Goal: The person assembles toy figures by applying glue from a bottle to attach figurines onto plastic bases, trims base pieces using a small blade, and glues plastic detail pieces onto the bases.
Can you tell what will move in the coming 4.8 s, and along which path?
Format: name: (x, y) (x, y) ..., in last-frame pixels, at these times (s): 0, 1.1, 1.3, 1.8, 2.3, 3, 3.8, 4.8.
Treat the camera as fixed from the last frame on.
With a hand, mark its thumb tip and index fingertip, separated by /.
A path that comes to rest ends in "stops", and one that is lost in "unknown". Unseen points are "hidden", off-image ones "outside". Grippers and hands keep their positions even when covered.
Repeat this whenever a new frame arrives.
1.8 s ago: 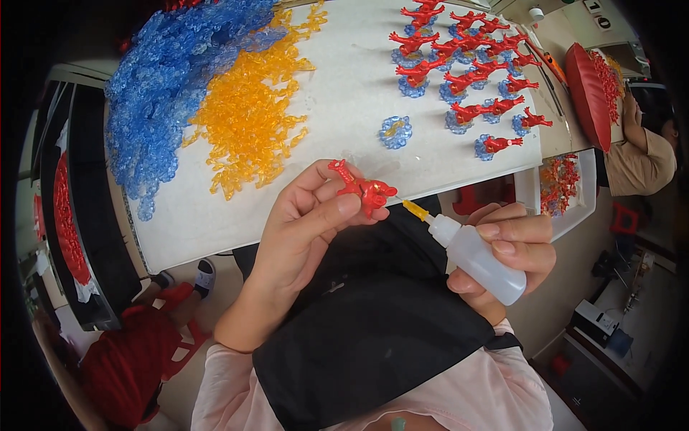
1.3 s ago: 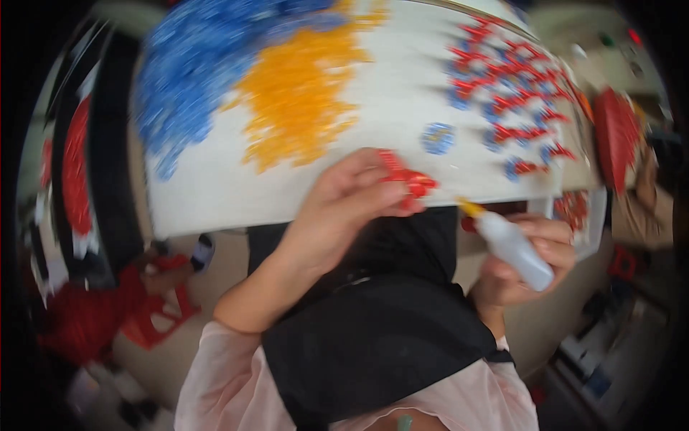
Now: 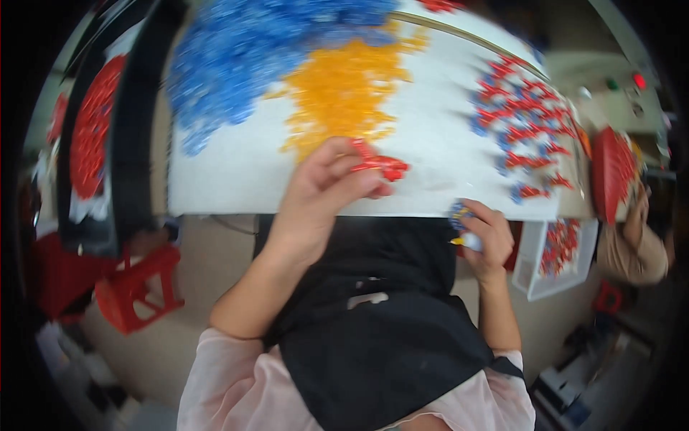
glue bottle with yellow nozzle: (470, 241) (523, 235) (520, 237) (516, 240) (513, 245) (516, 256) (511, 266) (506, 264)
red figurine: (377, 164) (431, 205) (436, 210) (442, 218) (450, 224) (457, 233) (456, 229) (460, 224)
blue base with yellow detail: (458, 215) (490, 239) (484, 244) (477, 250) (469, 250) (474, 259) (467, 259) (466, 255)
left hand: (374, 176)/(372, 151) (421, 213)/(421, 190) (425, 217)/(425, 197) (431, 225)/(433, 205) (440, 231)/(442, 209) (450, 243)/(449, 219) (452, 229)/(457, 224) (463, 238)/(461, 226)
right hand: (465, 229)/(467, 219) (497, 246)/(503, 219) (485, 253)/(499, 229) (482, 255)/(494, 231) (474, 249)/(485, 237) (481, 254)/(483, 243) (477, 263)/(476, 248) (473, 258)/(474, 245)

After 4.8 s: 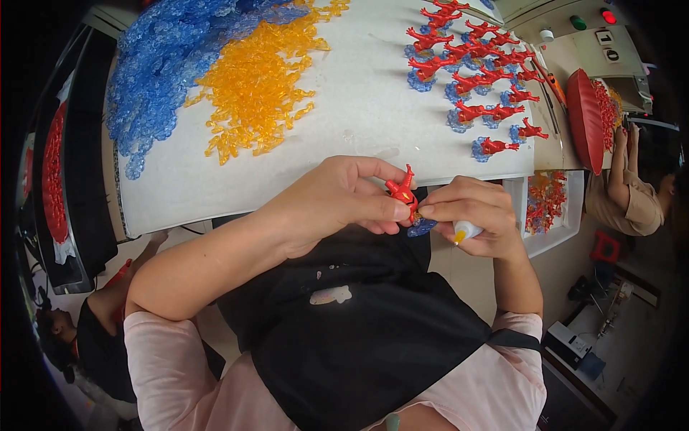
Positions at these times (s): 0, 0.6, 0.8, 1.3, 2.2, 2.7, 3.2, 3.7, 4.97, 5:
glue bottle with yellow nozzle: (466, 230) (469, 225) (470, 224) (473, 227) (519, 212) (523, 207) (361, 134) (349, 129) stops
red figurine: (404, 192) (411, 186) (409, 184) (411, 185) (414, 107) (431, 106) stops
blue base with yellow detail: (421, 225) (425, 220) (424, 219) (424, 219) (426, 118) stops
red tray filled with toy figures: (56, 175) (56, 175) (56, 175) (56, 175) (56, 175) (56, 175) (81, 151) (41, 168) (588, 83) (587, 85)
left hand: (408, 207)/(409, 193) (413, 213)/(417, 186) (414, 211)/(417, 184) (417, 213)/(420, 183) (417, 130)/(424, 107) (393, 128)/(419, 77) (63, 212)/(68, 214) (39, 237)/(38, 223) (568, 55)/(563, 53) (569, 56)/(563, 54)
right hand: (431, 227)/(424, 212) (433, 224)/(430, 205) (431, 220)/(430, 204) (437, 222)/(432, 204) (474, 185)/(501, 171) (498, 204)/(520, 176) (353, 147)/(353, 113) (381, 163)/(423, 126) (584, 173)/(578, 172) (581, 176)/(576, 173)

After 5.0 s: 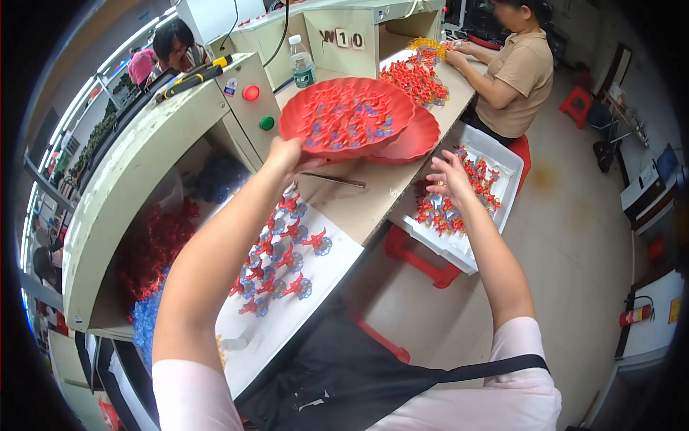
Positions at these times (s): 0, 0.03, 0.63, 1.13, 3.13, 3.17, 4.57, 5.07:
red figurine: (249, 306) (249, 306) (249, 306) (249, 306) (249, 306) (249, 306) (249, 306) (247, 282)
blue base with yellow detail: (261, 308) (261, 308) (261, 308) (261, 308) (261, 308) (261, 308) (261, 308) (258, 283)
red tray filled with toy figures: (347, 115) (351, 114) (379, 102) (395, 131) stops
empty red tray: (407, 138) (407, 138) (400, 141) (528, 200) (137, 401) stops
bunch of red figures on blue bases: (276, 256) (276, 256) (276, 256) (276, 256) (276, 256) (276, 256) (285, 222) (286, 224)
left hand: (302, 140)/(307, 137) (307, 136)/(311, 133) (338, 116)/(346, 120) (364, 139)/(370, 137) (204, 366)/(183, 345) (202, 350)/(181, 327) (256, 247)/(243, 203) (263, 301)/(257, 269)
right hand: (435, 155)/(444, 153) (436, 161)/(444, 157) (435, 145)/(434, 144) (565, 239)/(562, 225) (318, 311)/(309, 298) (323, 315)/(311, 305) (305, 293)/(283, 280) (312, 283)/(296, 272)

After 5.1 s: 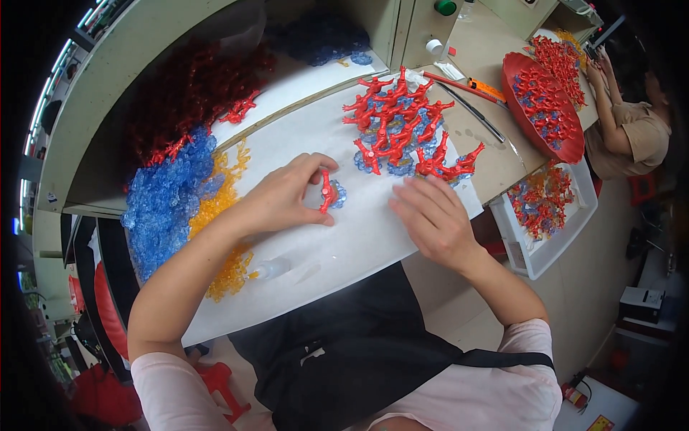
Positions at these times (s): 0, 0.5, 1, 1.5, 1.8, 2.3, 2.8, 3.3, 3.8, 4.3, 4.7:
glue bottle with yellow nozzle: (272, 269) (272, 269) (278, 262) (397, 197) (390, 192) (487, 203) (500, 145) (482, 140) (485, 144) (483, 156) (505, 176)
red figurine: (326, 191) (337, 142) hidden hidden hidden hidden hidden hidden hidden hidden hidden
crumpled white tissue: (415, 79) (415, 79) (415, 79) (415, 79) (415, 79) (422, 81) (479, 65) (500, 79) (506, 88) (503, 63) (505, 113)
left hand: (328, 217)/(333, 171) (338, 159)/(338, 123) (197, 187)/(199, 166) (263, 128)/(266, 111) (300, 111)/(303, 98) (410, 70)/(415, 69) (462, 61)/(454, 65) (478, 86)/(480, 86) (485, 90)/(487, 91) (484, 59)/(484, 59) (493, 109)/(491, 108)
right hand: (405, 222)/(397, 201) (397, 222)/(388, 200) (289, 275)/(275, 243) (398, 198)/(387, 167) (393, 194)/(379, 162) (488, 209)/(476, 178) (489, 141)/(494, 108) (485, 114)/(473, 104) (488, 111)/(469, 112) (485, 124)/(466, 128) (510, 147)/(487, 150)

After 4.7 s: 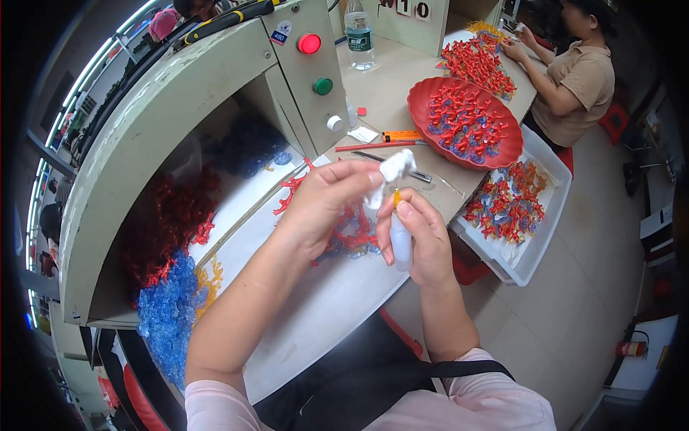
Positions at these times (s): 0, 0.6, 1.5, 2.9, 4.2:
glue bottle with yellow nozzle: (401, 235) (409, 242) (326, 294) (276, 318) (277, 360)
crumpled white tissue: (393, 170) (422, 183) (298, 185) hidden hidden
pile of yellow plastic pieces: (208, 286) (208, 286) (208, 286) (212, 317) (225, 306)
left hand: (377, 175)/(382, 169) (398, 186)/(405, 185) (165, 254)/(158, 243) (207, 294)/(202, 281) (237, 392)/(227, 382)
right hand: (404, 203)/(383, 215) (416, 206)/(392, 218) (324, 309)/(302, 277) (275, 327)/(267, 324) (274, 366)/(262, 366)

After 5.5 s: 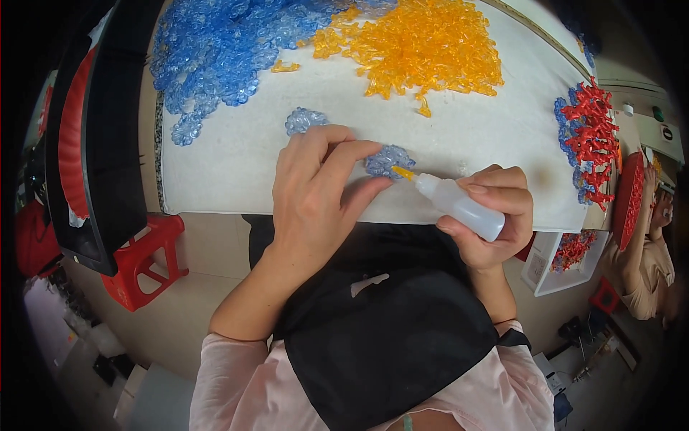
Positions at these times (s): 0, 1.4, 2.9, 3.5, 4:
glue bottle with yellow nozzle: (461, 207) (471, 203) (474, 167) (453, 150) (436, 138)
small yellow detail piece: hidden hidden (411, 157) (401, 158) (397, 153)
left hand: (373, 182)/(370, 148) (374, 182)/(371, 148) (398, 172)/(400, 153) (372, 180)/(370, 150) (376, 179)/(374, 153)
right hand: (427, 221)/(473, 190) (432, 220)/(480, 189) (422, 165)/(428, 154) (416, 163)/(425, 150) (412, 156)/(422, 147)

